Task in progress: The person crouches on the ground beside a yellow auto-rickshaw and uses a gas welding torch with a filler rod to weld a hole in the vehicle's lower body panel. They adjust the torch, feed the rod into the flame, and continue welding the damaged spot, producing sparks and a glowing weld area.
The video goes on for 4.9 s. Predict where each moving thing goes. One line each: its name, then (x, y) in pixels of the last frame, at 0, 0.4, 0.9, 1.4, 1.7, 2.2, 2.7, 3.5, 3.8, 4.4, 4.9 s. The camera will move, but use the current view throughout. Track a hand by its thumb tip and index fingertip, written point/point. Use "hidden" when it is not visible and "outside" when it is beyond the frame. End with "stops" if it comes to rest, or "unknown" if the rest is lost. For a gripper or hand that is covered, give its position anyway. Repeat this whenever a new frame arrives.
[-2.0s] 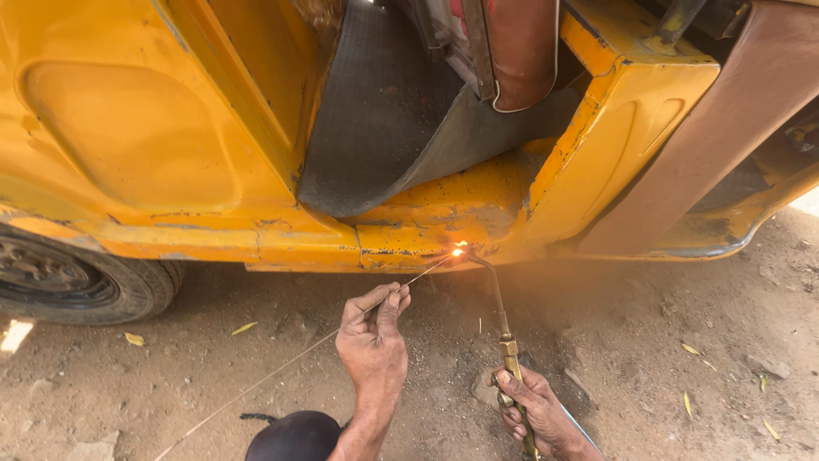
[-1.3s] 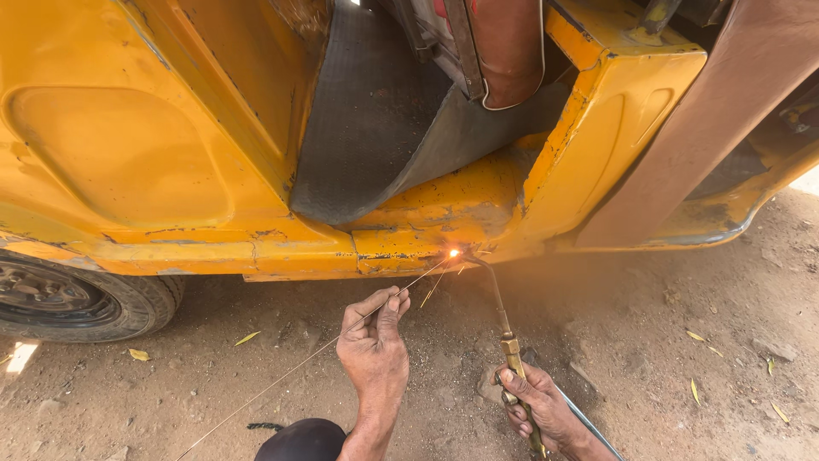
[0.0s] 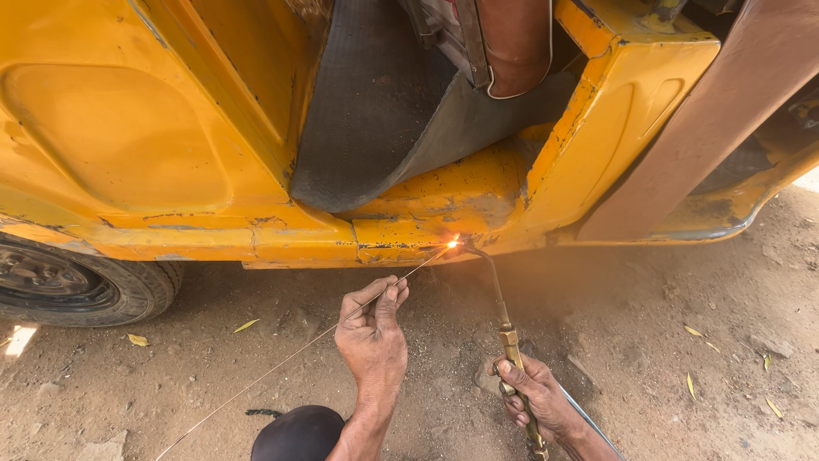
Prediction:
brass gas welding torch: (509, 341) (508, 340) (509, 341) (510, 341) (510, 341) (508, 341) (507, 341) (508, 340) (493, 384) (449, 410) (448, 408)
thin filler rod: (311, 343) (310, 344) (307, 345) (308, 345) (310, 343) (308, 345) (307, 345) (307, 348) (373, 364) (469, 387) (465, 390)
steel-handled hammer: (572, 402) (572, 402) (572, 402) (572, 402) (572, 402) (572, 402) (572, 402) (572, 402) (572, 402) (552, 380) (505, 309)
left hand: (392, 292)/(388, 287) (393, 291)/(389, 285) (393, 290)/(391, 285) (395, 290)/(392, 285) (396, 290)/(393, 284) (395, 291)/(391, 285) (393, 290)/(391, 285) (394, 294)/(391, 288) (465, 381)/(463, 377) (464, 398)/(454, 424) (462, 401)/(456, 421)
right hand: (505, 363)/(494, 375) (505, 363)/(494, 376) (505, 363)/(494, 374) (506, 363)/(494, 375) (505, 362)/(494, 375) (504, 364)/(494, 375) (503, 365)/(494, 376) (506, 368)/(496, 377) (498, 419)/(482, 408) (536, 383)/(550, 377) (491, 323)/(497, 298)

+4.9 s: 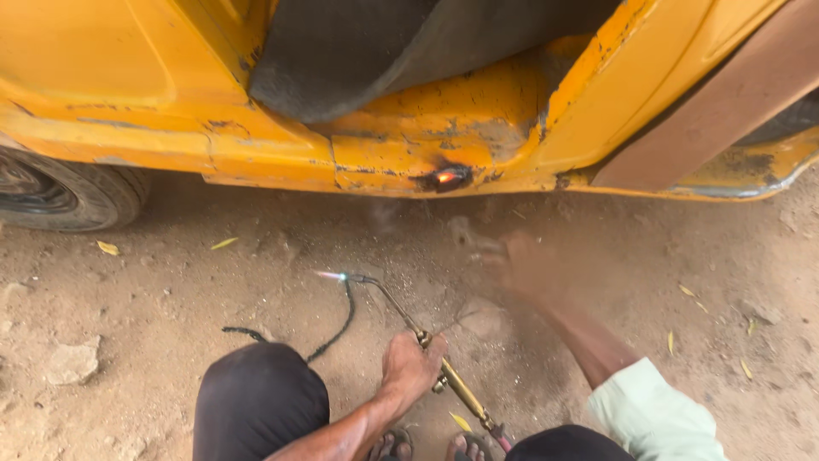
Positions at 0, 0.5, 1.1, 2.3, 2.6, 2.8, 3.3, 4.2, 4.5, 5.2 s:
brass gas welding torch: (426, 343) (427, 339) (431, 339) (433, 333) (446, 338) (466, 334) (576, 336) (553, 295) (545, 292) (535, 285)
thin filler rod: (445, 328) (446, 330) (452, 334) (458, 325) (468, 330) (475, 334) (409, 272) (482, 332) stops
steel-handled hammer: (499, 251) (487, 225) (493, 215) (491, 219) (555, 338) (547, 354) stops
left hand: (441, 338)/(433, 356) (441, 341)/(438, 353) (444, 343)/(440, 348) (448, 332)/(443, 339) (460, 330)/(444, 344) (473, 332)/(468, 342) (456, 310)/(464, 275) (469, 288)/(474, 263) stops
right hand: (482, 264)/(493, 239) (471, 238)/(488, 228) (482, 234)/(491, 220) (476, 226)/(497, 219) (500, 293)/(515, 281) (474, 369)/(470, 343) (571, 345)/(564, 367) (535, 316)/(538, 313) (530, 314)/(531, 301) (520, 305)/(529, 292)

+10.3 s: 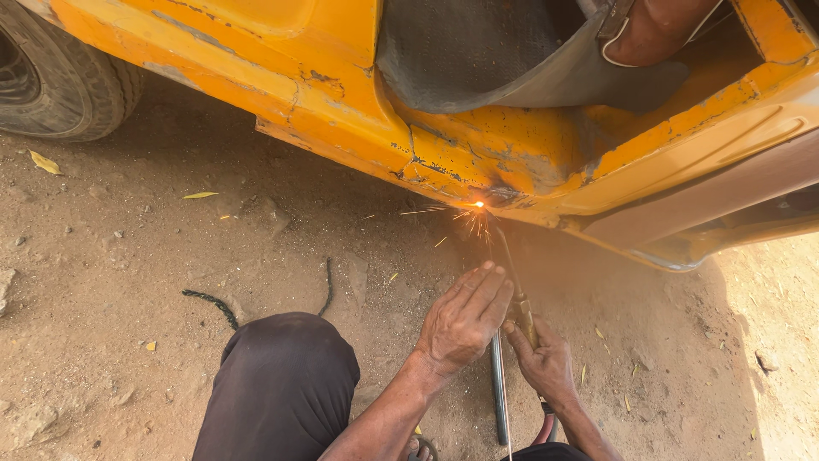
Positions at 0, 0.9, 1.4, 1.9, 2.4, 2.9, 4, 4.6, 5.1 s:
brass gas welding torch: (522, 310) (564, 321) (548, 322) (549, 318) (545, 309) (541, 305) (540, 305) (534, 301) (533, 302)
thin filler rod: (500, 339) (491, 339) (319, 277) (333, 289) (332, 287) (339, 282) (335, 282) (341, 278) (343, 277)
left hand: (496, 307)/(505, 282) (491, 291)/(504, 275) (406, 236)/(394, 236) (414, 244)/(401, 243) stops
right hand: (508, 330)/(510, 320) (537, 354)/(538, 340) (532, 335)/(527, 346) (537, 330)/(527, 331) (536, 330)/(527, 339) (532, 329)/(525, 340) (531, 329)/(524, 338) (526, 328)/(520, 341) (524, 326)/(514, 329)

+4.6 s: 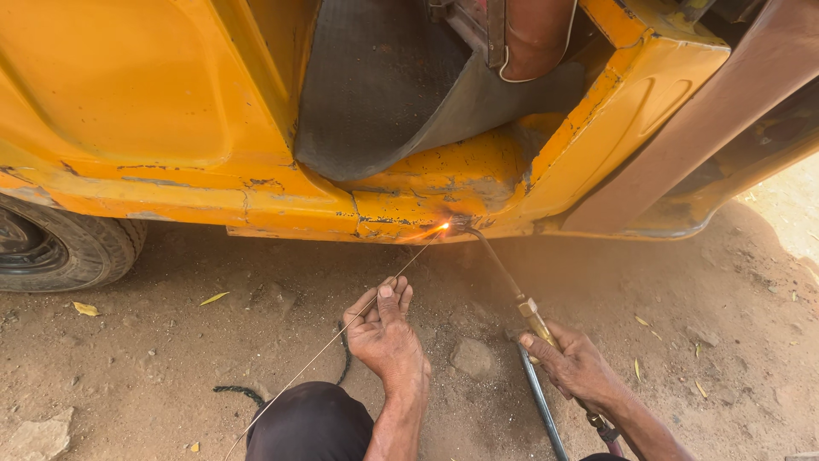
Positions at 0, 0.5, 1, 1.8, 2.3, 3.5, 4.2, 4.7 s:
right hand: (528, 339)/(530, 354) (525, 338)/(522, 344) (526, 342)/(520, 343) (527, 342)/(520, 343) (526, 341)/(518, 341) (524, 341)/(521, 344) (524, 343)/(532, 362) (523, 342)/(524, 343)

